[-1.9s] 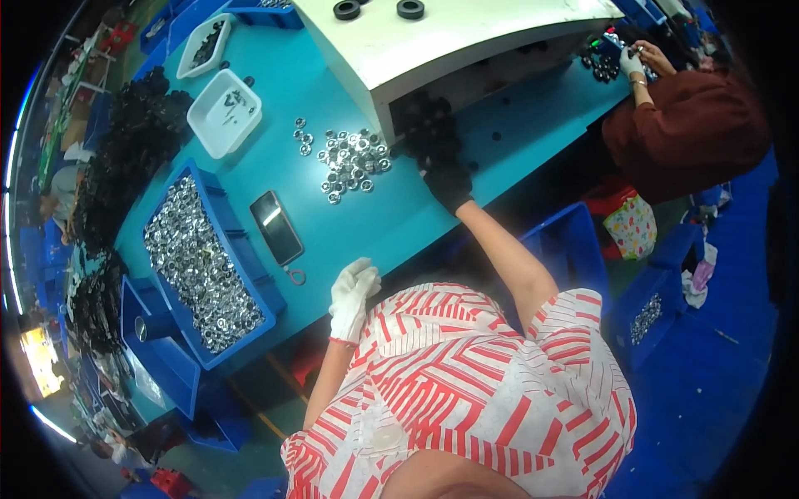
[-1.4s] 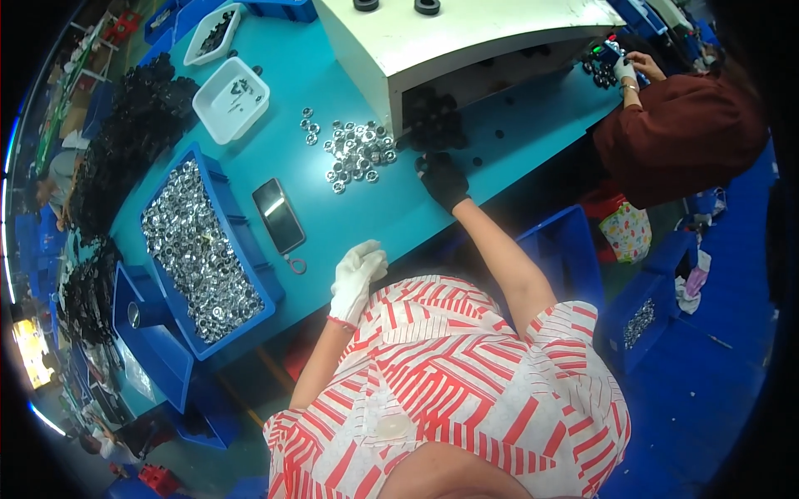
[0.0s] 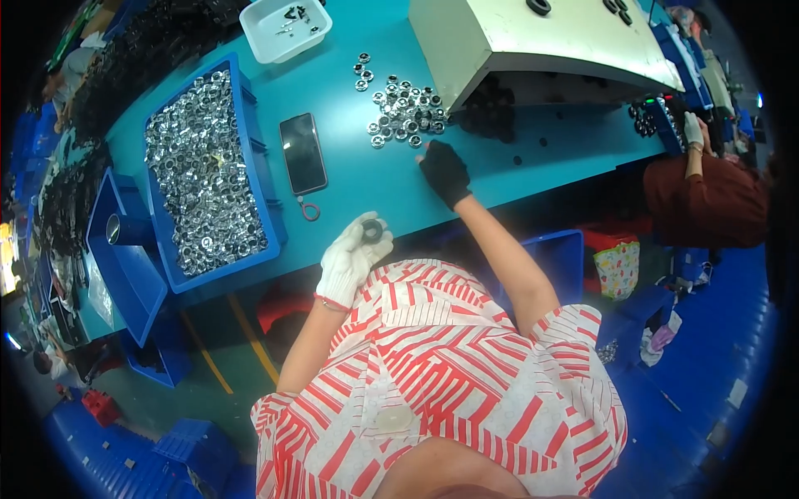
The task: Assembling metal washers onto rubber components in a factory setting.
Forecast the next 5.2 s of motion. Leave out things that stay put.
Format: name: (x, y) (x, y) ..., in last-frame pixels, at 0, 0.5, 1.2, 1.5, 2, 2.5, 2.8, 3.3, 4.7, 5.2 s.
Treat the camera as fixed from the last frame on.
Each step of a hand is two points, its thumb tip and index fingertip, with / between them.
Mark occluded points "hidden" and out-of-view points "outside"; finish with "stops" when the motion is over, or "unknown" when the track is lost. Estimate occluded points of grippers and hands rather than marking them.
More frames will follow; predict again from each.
black rubber ring: (372, 231) (363, 220) (388, 220) (393, 220) (396, 222) (396, 220) (397, 216) (399, 220) stops
shiny metal washer: (415, 141) (381, 205) (391, 219) (395, 225) (396, 222) (397, 219) (398, 217) hidden hidden hidden
left hand: (359, 223)/(376, 215) (348, 213)/(367, 204) (397, 221)/(400, 208) (406, 224)/(398, 204) (405, 225)/(399, 205) (404, 219)/(399, 200) (393, 211)/(405, 202) (409, 223)/(399, 211) (406, 223)/(401, 206) (411, 227)/(405, 208)
right hand: (418, 160)/(427, 148) (392, 212)/(390, 194) (401, 233)/(397, 216) (404, 231)/(403, 207) (406, 235)/(407, 212) (413, 224)/(407, 203) (412, 228)/(408, 201) (407, 235)/(408, 215) (410, 237)/(410, 212) (406, 244)/(409, 221)

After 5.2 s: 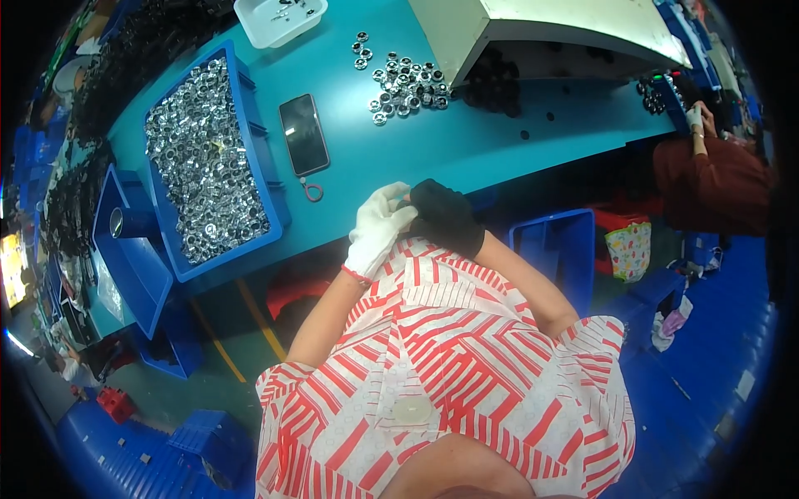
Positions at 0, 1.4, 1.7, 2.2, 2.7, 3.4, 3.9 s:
right hand: (408, 226)/(411, 202) (411, 229)/(409, 208) (410, 223)/(407, 198) (418, 209)/(411, 194) (415, 207)/(413, 200) (415, 219)/(408, 189) (417, 214)/(411, 189)

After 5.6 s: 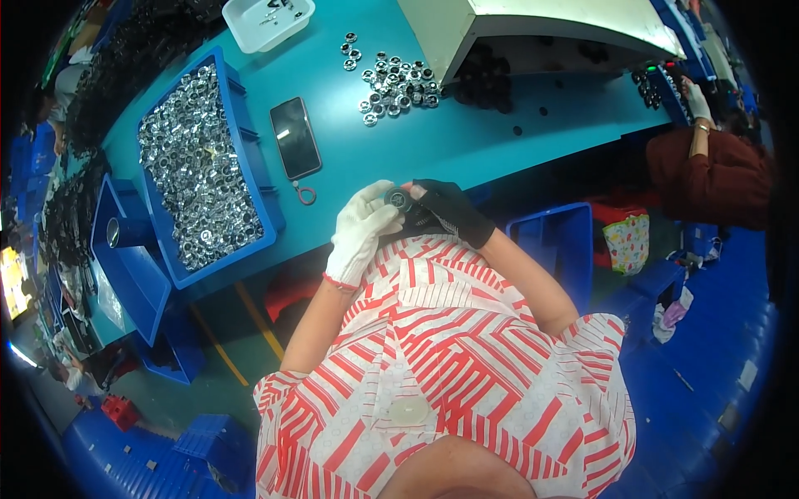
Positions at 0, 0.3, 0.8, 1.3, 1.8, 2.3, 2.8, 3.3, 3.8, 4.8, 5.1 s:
black rubber ring: (398, 200) (407, 200) (423, 201) (447, 214) hidden hidden hidden hidden hidden hidden hidden
shiny metal washer: (398, 200) (407, 200) (423, 201) (447, 214) hidden hidden hidden hidden hidden hidden hidden
black rubber ring: hidden hidden hidden hidden hidden hidden (405, 188) (388, 201) (380, 202) (366, 204) (370, 208)
left hand: (397, 209)/(393, 187) (406, 210)/(398, 186) (416, 210)/(421, 189) (406, 201)/(403, 193) (379, 211)/(377, 203) (387, 214)/(386, 202) (392, 208)/(376, 181) (373, 205)/(383, 191) (381, 223)/(387, 195) (343, 200)/(366, 193) (348, 202)/(371, 197)
right hand: (414, 191)/(403, 191) (420, 199)/(409, 192) (433, 216)/(435, 190) (445, 226)/(449, 212) (466, 197)/(468, 188) (480, 132)/(481, 131) (422, 181)/(407, 186) (397, 218)/(394, 182) (395, 218)/(390, 192) (425, 162)/(422, 149) (430, 156)/(432, 147)

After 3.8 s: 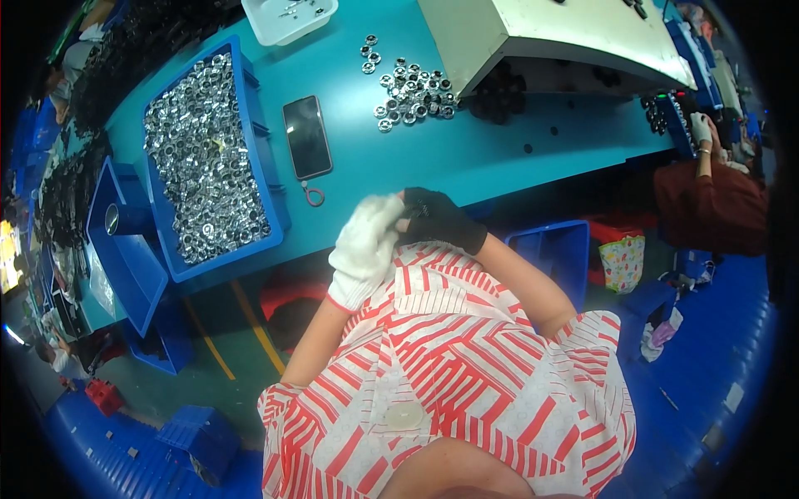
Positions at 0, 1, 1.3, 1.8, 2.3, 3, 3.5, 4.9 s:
black rubber ring: (387, 209) (372, 210) (376, 214) (378, 214) (379, 214) (395, 212) (391, 215) (408, 220)
shiny metal washer: hidden (428, 171) (432, 166) (442, 157) (435, 165) (408, 200) (411, 208) (415, 220)
left hand: (387, 229)/(397, 202) (350, 204)/(373, 198) (355, 206)/(378, 203) (356, 207)/(380, 204) (360, 209)/(381, 204) (388, 212)/(396, 198) (399, 210)/(406, 194) (410, 211)/(412, 198)
right hand: (401, 225)/(397, 199) (431, 171)/(428, 158) (436, 165)/(438, 157) (446, 156)/(447, 150) (443, 171)/(444, 152) (413, 211)/(407, 194) (419, 221)/(415, 197) (425, 230)/(425, 214)

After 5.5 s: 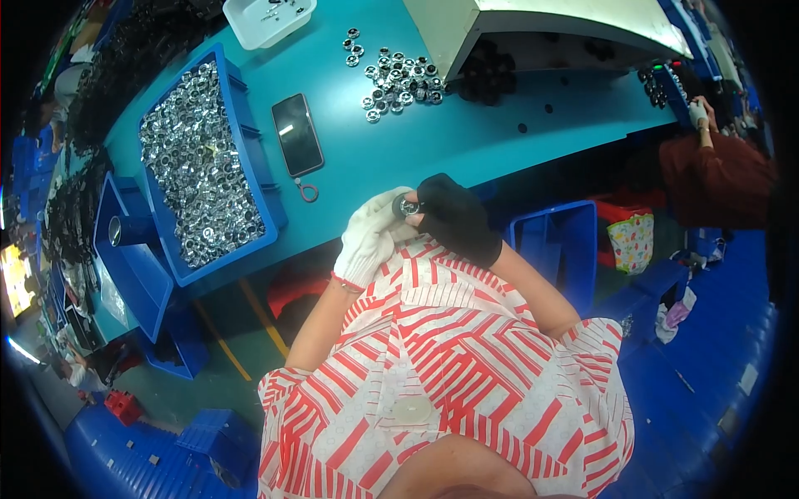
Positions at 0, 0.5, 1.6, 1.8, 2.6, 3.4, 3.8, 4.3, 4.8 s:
black rubber ring: (404, 206) (398, 205) (392, 206) (397, 203) (397, 205) (392, 203) (393, 194) (389, 206) (388, 196)
shiny metal washer: (409, 207) (399, 209) hidden hidden hidden hidden (394, 194) hidden hidden
left hand: (399, 202)/(412, 192) (411, 212)/(406, 187) (401, 208)/(394, 192) (396, 203)/(402, 193) (405, 210)/(395, 188) stops
right hand: (417, 219)/(416, 199) (416, 219)/(416, 188) (405, 223)/(408, 196) (406, 217)/(410, 194) (409, 211)/(406, 189) (407, 217)/(402, 195) (408, 206)/(400, 180) (403, 218)/(396, 196) (405, 208)/(396, 183)

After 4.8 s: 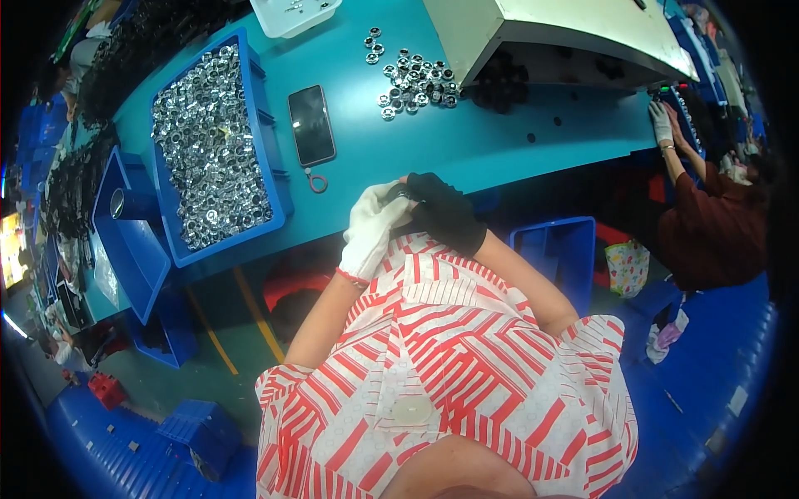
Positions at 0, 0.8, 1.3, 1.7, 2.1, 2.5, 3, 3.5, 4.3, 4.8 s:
black rubber ring: (398, 193) (396, 197) (401, 200) (405, 196) (406, 203) (406, 198) (407, 198) (403, 204) (407, 200) (426, 191)
shiny metal washer: hidden (396, 197) (401, 200) (405, 196) (408, 204) (407, 201) (407, 198) (407, 199) (407, 200) (427, 191)
left hand: (405, 199)/(402, 188) (405, 200)/(405, 189) (405, 204)/(402, 189) (400, 202)/(407, 184) (395, 206)/(397, 190) (402, 202)/(403, 186) (397, 201)/(400, 184) (403, 208)/(410, 191) (390, 191)/(405, 188) (392, 191)/(399, 186)
right hand: (413, 207)/(407, 181) (411, 216)/(404, 185) (412, 219)/(405, 189) (413, 214)/(406, 185) (413, 205)/(403, 194) (414, 218)/(408, 185) (415, 219)/(413, 189) (415, 204)/(406, 197) (415, 219)/(407, 187) (440, 175)/(424, 195)

